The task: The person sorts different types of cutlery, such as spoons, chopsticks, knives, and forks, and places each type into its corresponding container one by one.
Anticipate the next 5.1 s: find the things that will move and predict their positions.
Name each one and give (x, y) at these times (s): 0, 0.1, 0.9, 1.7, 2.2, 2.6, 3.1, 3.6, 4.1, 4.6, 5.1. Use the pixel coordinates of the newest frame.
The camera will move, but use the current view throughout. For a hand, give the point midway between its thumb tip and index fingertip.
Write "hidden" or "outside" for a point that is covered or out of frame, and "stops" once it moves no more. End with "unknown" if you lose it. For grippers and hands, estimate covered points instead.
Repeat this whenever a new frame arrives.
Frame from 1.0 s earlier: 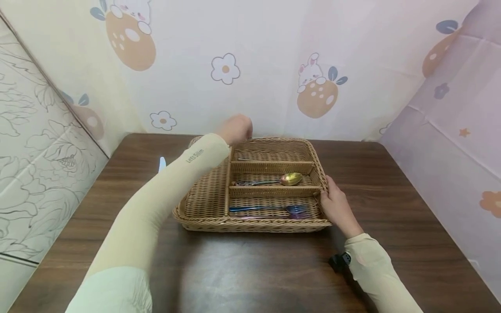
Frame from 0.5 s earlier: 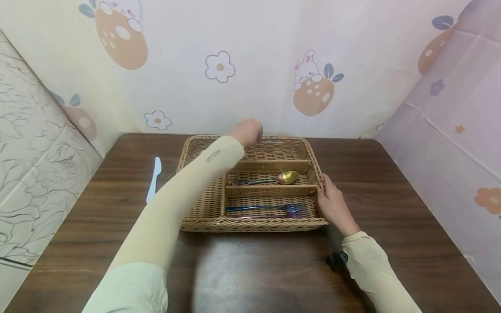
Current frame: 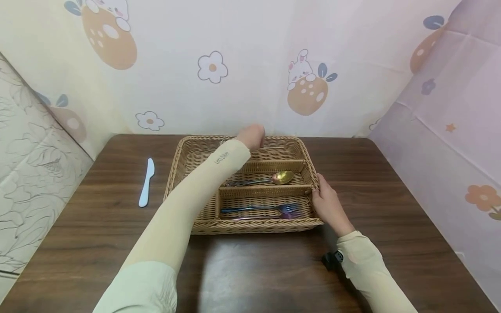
light blue plastic knife: (147, 182) (147, 182) (147, 182) (147, 182) (147, 182) (147, 182) (147, 182) (147, 182) (137, 181) (139, 173) (155, 161)
thin metal chopsticks: (262, 148) (263, 148) hidden hidden hidden (256, 159) stops
left hand: (267, 145) (269, 147) (268, 154) (270, 158) (266, 147) (237, 133) (178, 145) (153, 177) (152, 180) (150, 175) (165, 164)

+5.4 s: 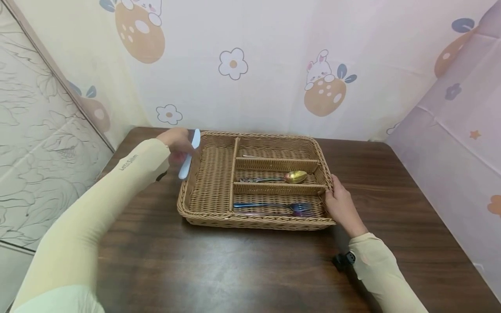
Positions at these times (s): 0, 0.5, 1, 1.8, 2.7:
light blue plastic knife: (190, 154) (209, 162) (215, 171) (217, 174) (219, 174)
left hand: (197, 154) (216, 161) (222, 168) (223, 159) (217, 165)

